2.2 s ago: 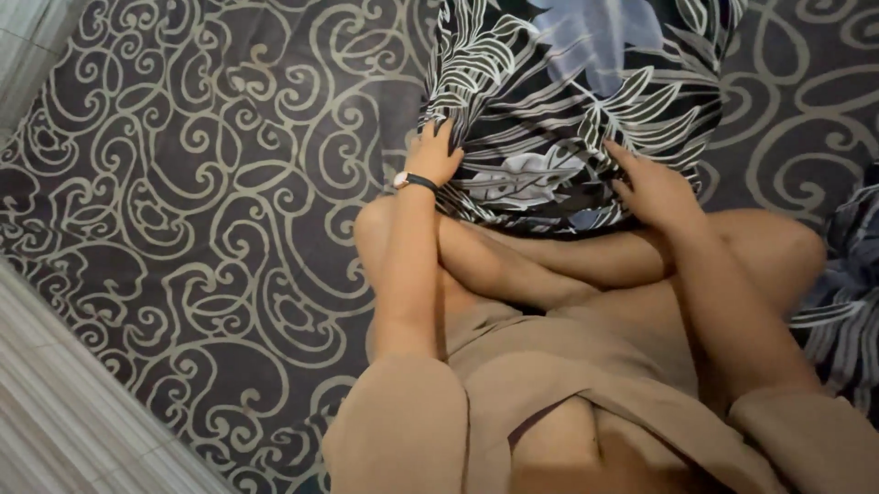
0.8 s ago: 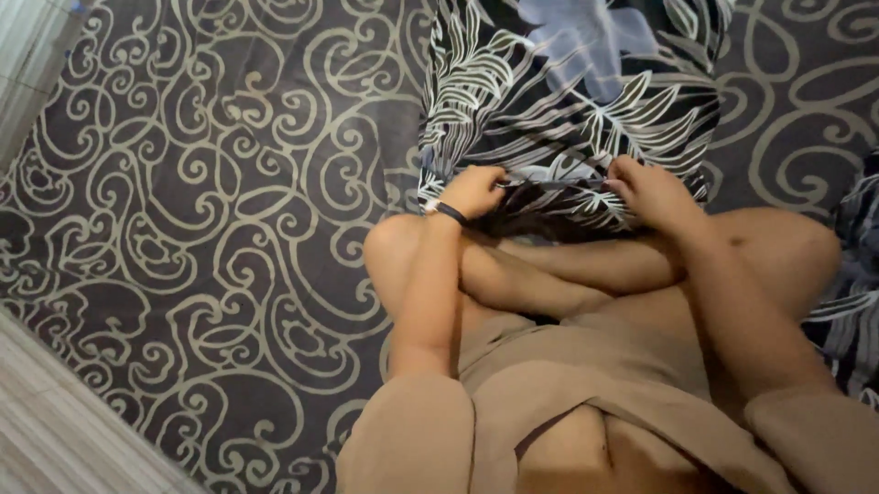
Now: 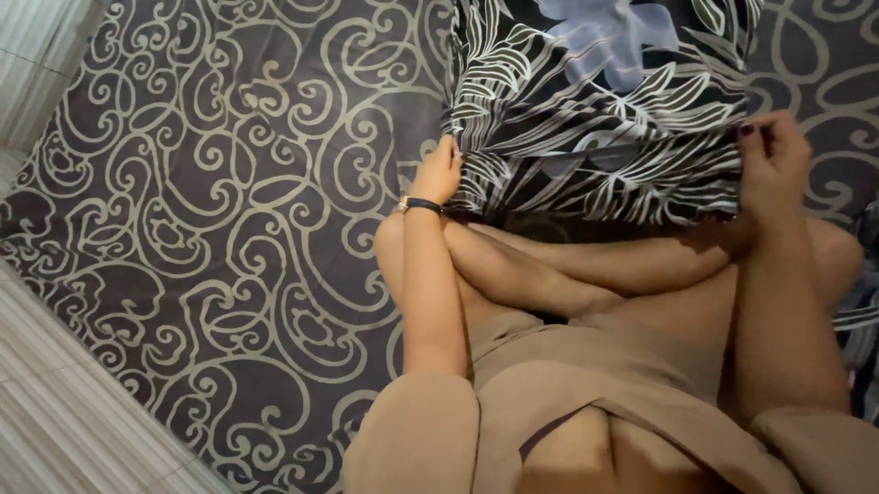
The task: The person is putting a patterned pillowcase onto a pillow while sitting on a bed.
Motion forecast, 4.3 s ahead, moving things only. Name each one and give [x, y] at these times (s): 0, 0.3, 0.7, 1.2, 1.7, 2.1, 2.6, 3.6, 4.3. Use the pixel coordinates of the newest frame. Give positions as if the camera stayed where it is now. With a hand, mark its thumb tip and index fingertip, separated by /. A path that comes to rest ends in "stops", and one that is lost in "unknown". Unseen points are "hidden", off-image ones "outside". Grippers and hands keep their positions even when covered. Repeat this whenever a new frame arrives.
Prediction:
pillow in black floral pillowcase: [602, 66] [655, 73] [626, 97] [626, 107] [619, 105] [623, 97] [620, 87] [613, 95] [620, 98]
left hand: [457, 155]/[455, 157] [477, 182]/[476, 180] [498, 167]/[497, 158] [542, 175]/[548, 174] [541, 172]/[551, 172] [535, 202]/[537, 203] [577, 129]/[582, 87] [566, 130]/[571, 130] [564, 144]/[569, 139]
right hand: [749, 124]/[743, 130] [870, 112]/[866, 102] [729, 165]/[734, 135] [648, 173]/[643, 175] [639, 214]/[622, 204] [653, 149]/[652, 134] [644, 151]/[647, 134] [645, 142]/[647, 105] [654, 138]/[656, 140]

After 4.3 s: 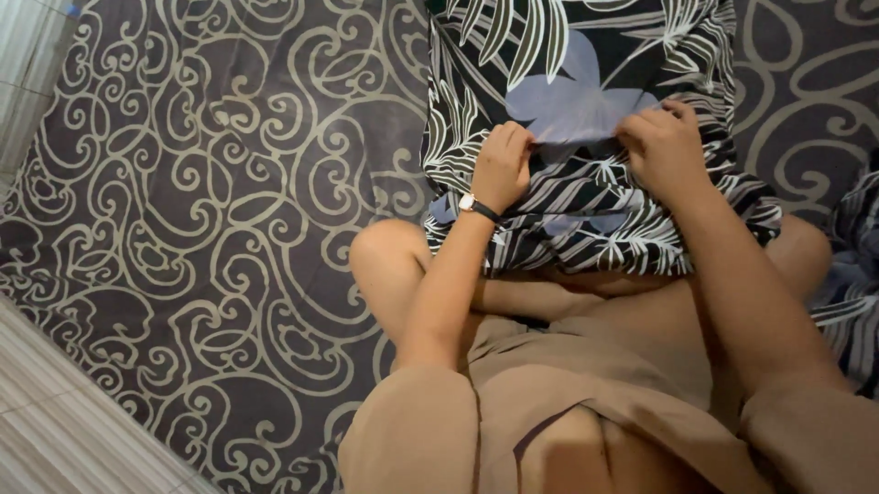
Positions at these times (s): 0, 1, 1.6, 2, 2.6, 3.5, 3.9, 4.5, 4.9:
pillow in black floral pillowcase: [581, 96] [584, 99] [581, 98] [579, 98] [575, 111] [574, 108] [571, 110] [577, 112] [577, 115]
left hand: [528, 147]/[532, 142] [572, 146]/[572, 144] [521, 155]/[523, 143] [522, 157]/[513, 154] [540, 197]/[526, 190] [552, 194]/[536, 190] [548, 183]/[538, 184] [544, 174]/[542, 156] [543, 166]/[549, 165]
right hand: [620, 134]/[622, 136] [605, 155]/[610, 147] [605, 153]/[609, 147] [607, 147]/[609, 143] [588, 184]/[592, 177] [585, 188]/[587, 179] [579, 185]/[580, 179] [577, 211]/[582, 210] [577, 211]/[578, 205]

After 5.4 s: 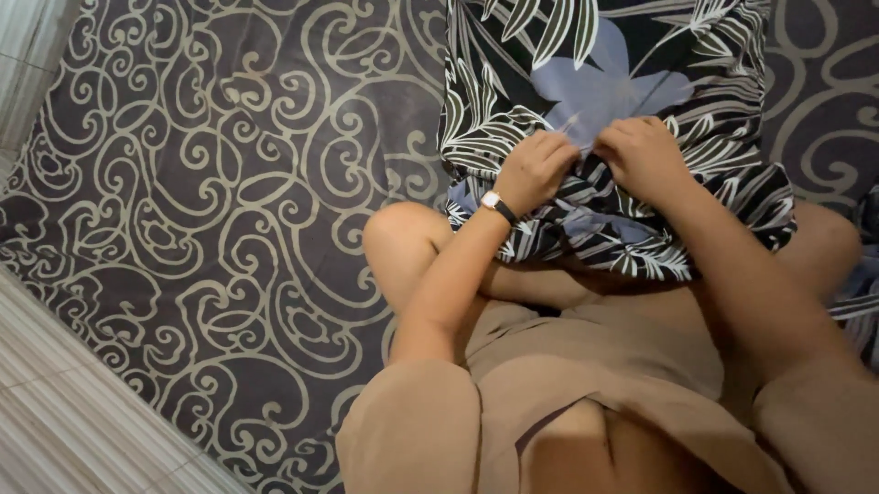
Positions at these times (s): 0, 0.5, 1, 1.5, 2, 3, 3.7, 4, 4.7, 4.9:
pillow in black floral pillowcase: [606, 96] [609, 100] [616, 94] [609, 103] [634, 129] [638, 142] [604, 97] [608, 95] [608, 83] [607, 79]
left hand: [567, 153]/[576, 151] [554, 129]/[577, 108] [573, 143]/[578, 145] [570, 214]/[588, 206] [594, 168]/[610, 164] [558, 145]/[563, 137] [540, 127]/[540, 104] [530, 119]/[532, 118] [524, 123]/[525, 125] [511, 123]/[522, 121]
right hand: [601, 151]/[600, 149] [593, 213]/[594, 216] [583, 226]/[586, 222] [650, 66]/[656, 40] [590, 167]/[583, 170] [685, 154]/[688, 122] [648, 131]/[648, 87] [651, 110]/[646, 88] [700, 109]/[710, 103] [730, 91]/[730, 92]

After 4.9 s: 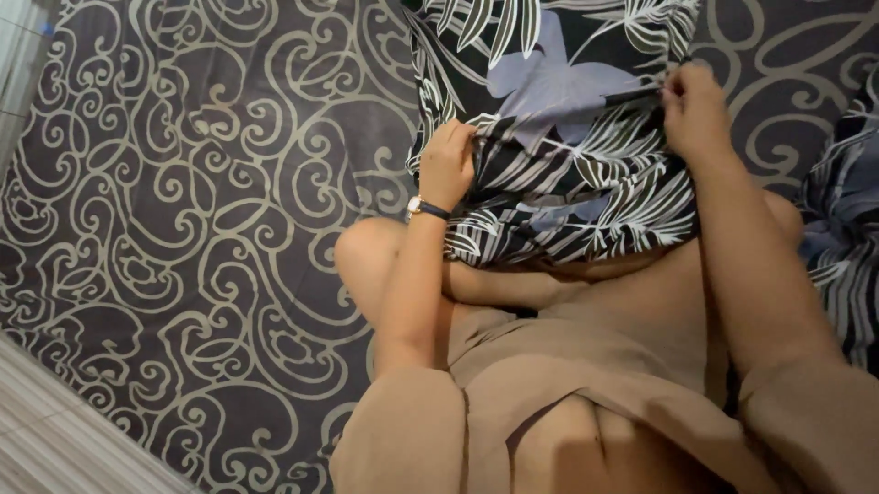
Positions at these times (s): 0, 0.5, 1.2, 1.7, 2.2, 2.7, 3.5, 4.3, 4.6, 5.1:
pillow in black floral pillowcase: [552, 89] [553, 77] [545, 85] [555, 87] [552, 81] [555, 92] [450, 148] [524, 103] [542, 60] [563, 86]
left hand: [465, 138]/[474, 135] [462, 130]/[468, 125] [462, 136]/[466, 133] [487, 166]/[496, 166] [501, 155]/[452, 112] [555, 226]/[521, 156] [435, 212]/[428, 152] [390, 173]/[385, 146] [439, 172]/[428, 141] [472, 195]/[477, 173]
right hand: [670, 91]/[670, 92] [670, 82]/[669, 82] [643, 114]/[641, 117] [700, 83]/[705, 73] [648, 103]/[668, 77] [586, 80]/[576, 42] [520, 195]/[489, 167] unknown

